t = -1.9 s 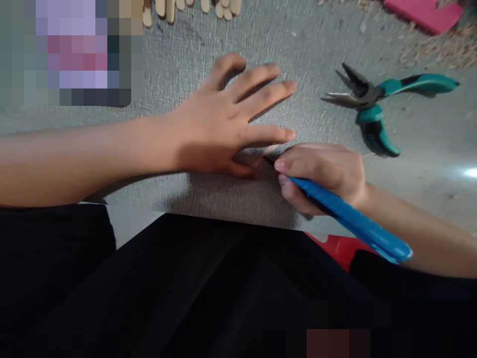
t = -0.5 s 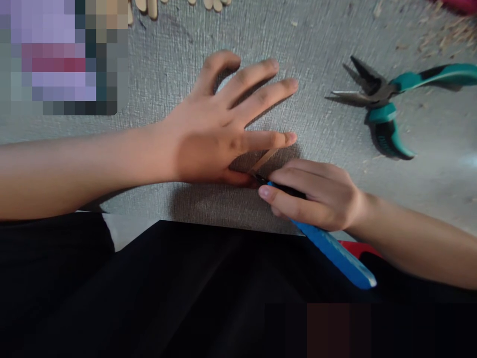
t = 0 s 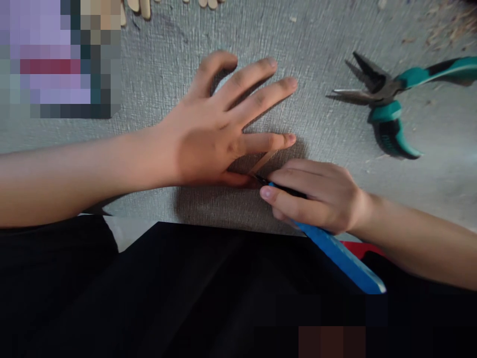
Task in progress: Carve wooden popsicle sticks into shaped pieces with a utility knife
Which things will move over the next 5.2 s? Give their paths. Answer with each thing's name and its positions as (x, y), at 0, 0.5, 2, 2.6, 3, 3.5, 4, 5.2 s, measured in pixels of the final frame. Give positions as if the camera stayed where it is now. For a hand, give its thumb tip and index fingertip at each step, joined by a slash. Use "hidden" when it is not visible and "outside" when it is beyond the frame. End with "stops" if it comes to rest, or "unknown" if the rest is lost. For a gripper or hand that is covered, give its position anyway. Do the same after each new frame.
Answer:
blue utility knife: (323, 239) (325, 240) (342, 234) (345, 237) (344, 222) (341, 220) (337, 224) (321, 229)
wooden popsicle stick: (263, 160) (263, 160) (263, 150) (265, 158) stops
left hand: (249, 183)/(290, 135) (247, 178)/(290, 136) (248, 187)/(263, 123) (249, 203)/(286, 157) (249, 208)/(291, 164) (249, 206)/(289, 165) (253, 206)/(289, 158) (255, 201)/(288, 157)
right hand: (271, 196)/(265, 198) (272, 197)/(267, 199) (285, 193)/(280, 194) (283, 191)/(285, 189) (277, 181)/(277, 169) (277, 182)/(275, 171) (279, 178)/(274, 179) (275, 181)/(278, 186)

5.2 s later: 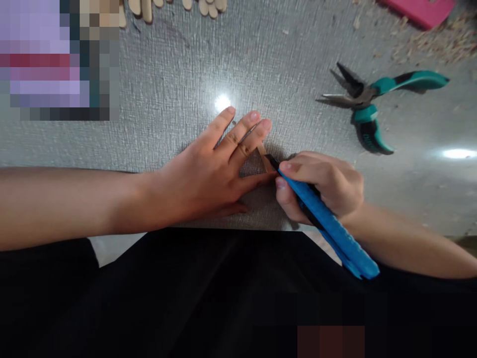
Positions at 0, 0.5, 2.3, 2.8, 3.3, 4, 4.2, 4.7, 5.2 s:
blue utility knife: (323, 219) (328, 221) (338, 197) (337, 201) (357, 216) (400, 249) (458, 216) (343, 110) (341, 139)
wooden popsicle stick: (264, 156) (265, 156) (266, 149) (266, 149) (267, 148) (268, 147) (291, 85) (319, 47) (303, 53)
right hand: (277, 178)/(280, 182) (278, 182)/(282, 188) (284, 175)/(287, 159) (283, 179)/(285, 166) unknown

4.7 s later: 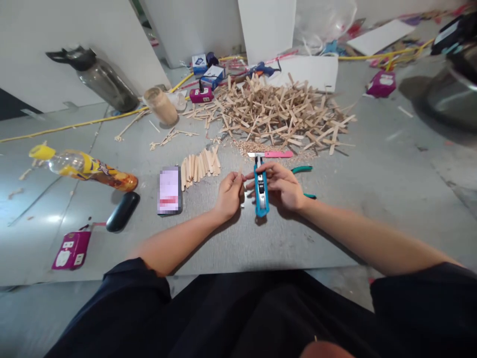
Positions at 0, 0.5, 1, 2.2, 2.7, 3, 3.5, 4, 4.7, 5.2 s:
blue utility knife: (261, 189) (270, 197) (266, 203) (262, 210) (267, 210) (270, 214) (272, 212) (271, 210) (274, 213) (272, 209)
wooden popsicle stick: (245, 177) (244, 178) (245, 177) (247, 179) (250, 180) (251, 181) stops
left hand: (244, 170)/(242, 181) (246, 178)/(248, 193) (246, 181)/(248, 192) (249, 180)/(247, 197) (251, 183)/(250, 198) (252, 184)/(250, 199) (254, 183)/(251, 199) (257, 183)/(250, 189) stops
right hand: (262, 181)/(260, 173) (259, 195)/(256, 180) (255, 203)/(254, 197) (245, 187)/(251, 195) (251, 188)/(255, 198) stops

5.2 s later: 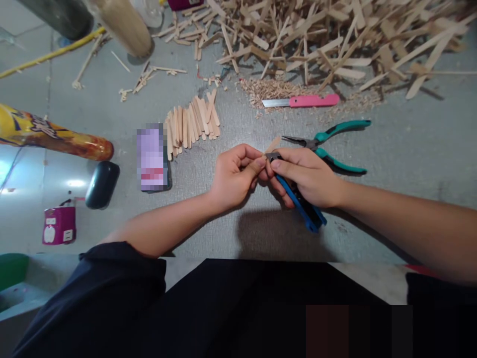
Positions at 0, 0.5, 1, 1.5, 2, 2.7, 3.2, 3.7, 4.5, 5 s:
blue utility knife: (295, 193) (291, 197) (290, 198) (289, 200) (287, 200) (287, 202) (286, 202) (290, 200) (287, 189) (287, 187)
wooden popsicle stick: (271, 150) (137, 103) (125, 124) (214, 164) (221, 177) (215, 193) (185, 206) (244, 201) (267, 194) (272, 199)
left hand: (277, 155)/(262, 165) (150, 101)/(144, 115) (129, 116)/(124, 130) (208, 166)/(203, 166) (219, 179)/(210, 181) (205, 195)/(205, 194) (169, 205)/(161, 185) (236, 189)/(246, 187) (268, 177)/(279, 175) (274, 184)/(285, 182)
right hand: (264, 163)/(272, 178) (261, 167)/(270, 177) (260, 170)/(271, 179) (256, 173)/(270, 181) (255, 175)/(270, 182) (256, 177)/(268, 183) (253, 180)/(266, 183) (257, 174)/(268, 178) (259, 174)/(270, 172) (252, 181)/(270, 177)

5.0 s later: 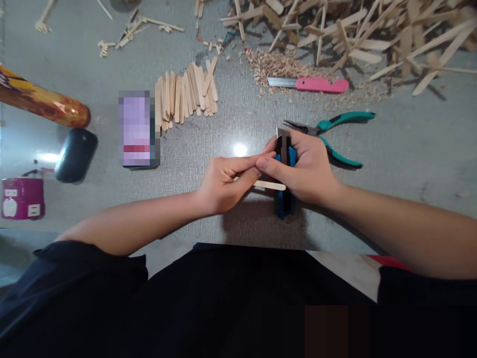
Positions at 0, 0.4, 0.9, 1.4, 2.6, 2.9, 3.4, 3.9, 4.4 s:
blue utility knife: (284, 173) (284, 173) (286, 171) (282, 184) (285, 187) stops
wooden popsicle stick: (267, 185) (267, 184) (263, 167) (260, 144) (257, 145) (256, 152) (257, 150) stops
left hand: (271, 168)/(282, 168) (268, 167)/(282, 164) (255, 154)/(265, 159) (260, 149)/(252, 151) (260, 156)/(255, 160) (253, 165)/(253, 167) (266, 161)/(252, 166) (265, 158)/(253, 161) (267, 155)/(253, 161)
right hand: (249, 163)/(267, 161) (253, 155)/(266, 159) (266, 142)/(273, 152) (261, 154)/(259, 165) (255, 161)/(267, 170) (257, 164)/(265, 176) stops

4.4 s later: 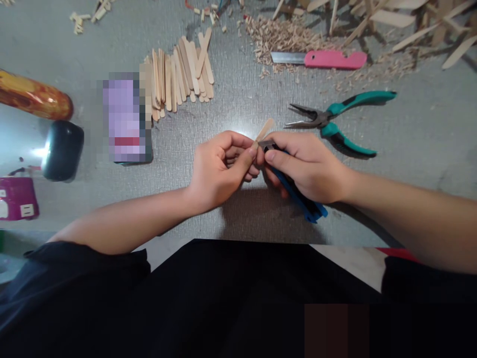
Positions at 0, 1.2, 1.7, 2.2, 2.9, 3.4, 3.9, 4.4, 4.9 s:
left hand: (271, 145)/(254, 152) (257, 153)/(253, 158) (266, 151)/(253, 157) (270, 147)/(254, 151) (261, 155)/(257, 157) (270, 154)/(256, 159) (266, 151)/(256, 154) (268, 149)/(255, 152) (263, 152)/(256, 155)

